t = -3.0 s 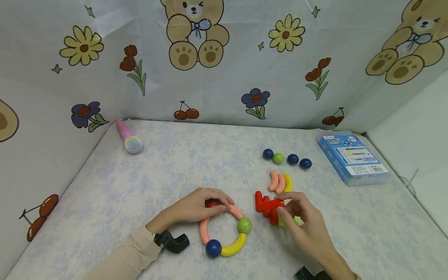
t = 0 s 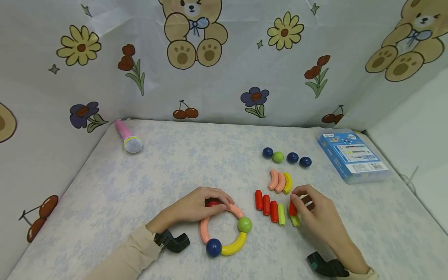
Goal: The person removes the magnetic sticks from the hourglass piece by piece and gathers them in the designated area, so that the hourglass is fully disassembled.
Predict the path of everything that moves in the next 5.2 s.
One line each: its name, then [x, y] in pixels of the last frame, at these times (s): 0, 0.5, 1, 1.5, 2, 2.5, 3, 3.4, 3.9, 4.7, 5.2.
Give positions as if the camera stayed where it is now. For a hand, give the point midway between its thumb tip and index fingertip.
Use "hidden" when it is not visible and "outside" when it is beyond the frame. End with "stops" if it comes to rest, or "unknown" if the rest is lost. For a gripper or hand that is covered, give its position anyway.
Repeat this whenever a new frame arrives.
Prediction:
green magnetic ball: [244, 225] [244, 225] [244, 225] [237, 235] [244, 244] [248, 241] stops
yellow curved magnetic stick: [236, 247] [236, 247] [236, 247] [220, 250] [224, 257] [227, 254] stops
dark blue magnetic ball: [214, 247] [214, 247] [214, 247] [199, 241] [205, 242] stops
right hand: [295, 196] [296, 201] [264, 221] [239, 241] [241, 249] [243, 244] stops

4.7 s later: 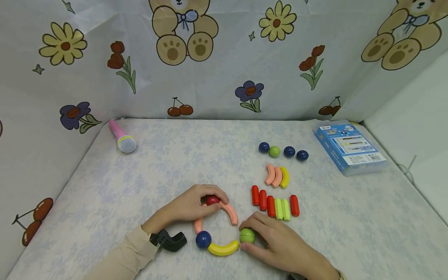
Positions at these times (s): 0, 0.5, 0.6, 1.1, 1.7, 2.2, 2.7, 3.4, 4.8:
green magnetic ball: [247, 236] [247, 236] [247, 236] [247, 236] [247, 236] [247, 236] [247, 236] [267, 212] [317, 158]
yellow curved magnetic stick: [224, 250] [224, 250] [224, 250] [224, 250] [224, 250] [224, 250] [224, 250] [224, 250] [236, 233]
pink curved magnetic stick: [231, 212] [231, 212] [231, 212] [231, 212] [231, 212] [231, 212] [231, 212] [231, 212] [234, 197]
dark blue magnetic ball: [203, 240] [203, 240] [203, 240] [203, 240] [203, 240] [203, 240] [203, 240] [203, 240] [215, 228]
pink curved magnetic stick: [198, 223] [198, 223] [198, 223] [198, 223] [198, 223] [198, 223] [198, 223] [198, 223] [206, 214]
left hand: [228, 206] [228, 206] [228, 206] [228, 206] [228, 206] [227, 206] [228, 206] [227, 204] [226, 197]

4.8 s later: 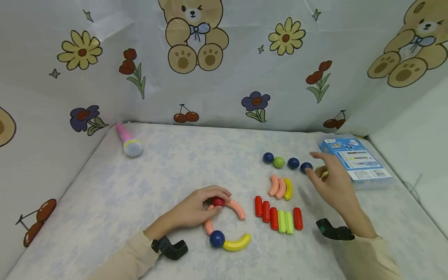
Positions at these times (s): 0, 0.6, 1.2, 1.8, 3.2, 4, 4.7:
right hand: [310, 165] [237, 233] [230, 249] [231, 253] stops

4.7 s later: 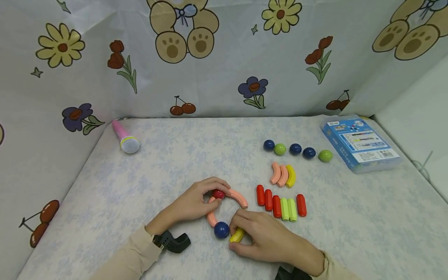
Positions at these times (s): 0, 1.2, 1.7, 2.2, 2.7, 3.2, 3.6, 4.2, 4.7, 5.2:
yellow curved magnetic stick: [238, 235] [236, 234] [235, 234] [235, 234] [235, 234] [236, 234] [235, 234] [238, 234] [258, 203] [299, 174]
right hand: [233, 244] [231, 242] [230, 242] [230, 242] [230, 242] [230, 242] [230, 242] [232, 241] [256, 209] [296, 178]

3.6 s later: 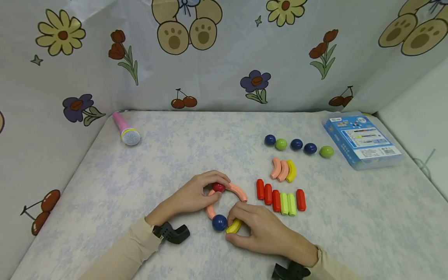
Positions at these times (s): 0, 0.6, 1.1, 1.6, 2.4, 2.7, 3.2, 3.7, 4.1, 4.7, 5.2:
yellow curved magnetic stick: [234, 226] [237, 225] [259, 196] [299, 168] [303, 173] stops
pink curved magnetic stick: [238, 191] [238, 191] [238, 191] [238, 191] [238, 191] [238, 191] [234, 196] [234, 201] [232, 203] [232, 209] [236, 219]
dark blue magnetic ball: [219, 222] [219, 222] [219, 222] [219, 222] [219, 222] [219, 222] [214, 229] [211, 231] [209, 231] [207, 231] [213, 232]
right hand: [229, 234] [231, 233] [255, 202] [296, 173] [299, 175] [287, 176] [240, 217] [237, 221] [236, 224] [233, 228] [234, 232]

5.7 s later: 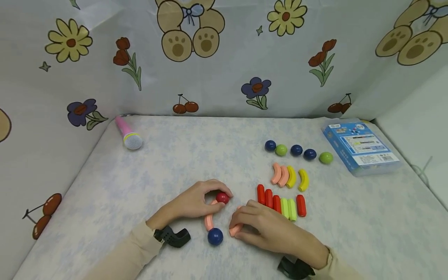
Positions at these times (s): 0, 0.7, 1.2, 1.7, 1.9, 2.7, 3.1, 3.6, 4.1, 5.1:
pink curved magnetic stick: [237, 228] [236, 227] [236, 228] [237, 236] [239, 230] [294, 180] [318, 181] stops
dark blue magnetic ball: [215, 236] [215, 236] [215, 236] [219, 235] [221, 232] [223, 228] [223, 228] [234, 223] [236, 227] [260, 184]
red magnetic ball: [223, 198] [222, 198] [222, 198] [222, 197] [222, 194] [222, 190] stops
pink curved magnetic stick: [209, 219] [209, 218] [209, 219] [210, 218] [212, 215] [213, 212] [214, 212] [218, 211] stops
left hand: [231, 201] [231, 202] [231, 201] [231, 200] [232, 196] [230, 192] stops
right hand: [235, 235] [234, 236] [235, 235] [238, 239] [241, 233] [292, 186] [316, 180] [295, 185] [235, 243] [260, 188]

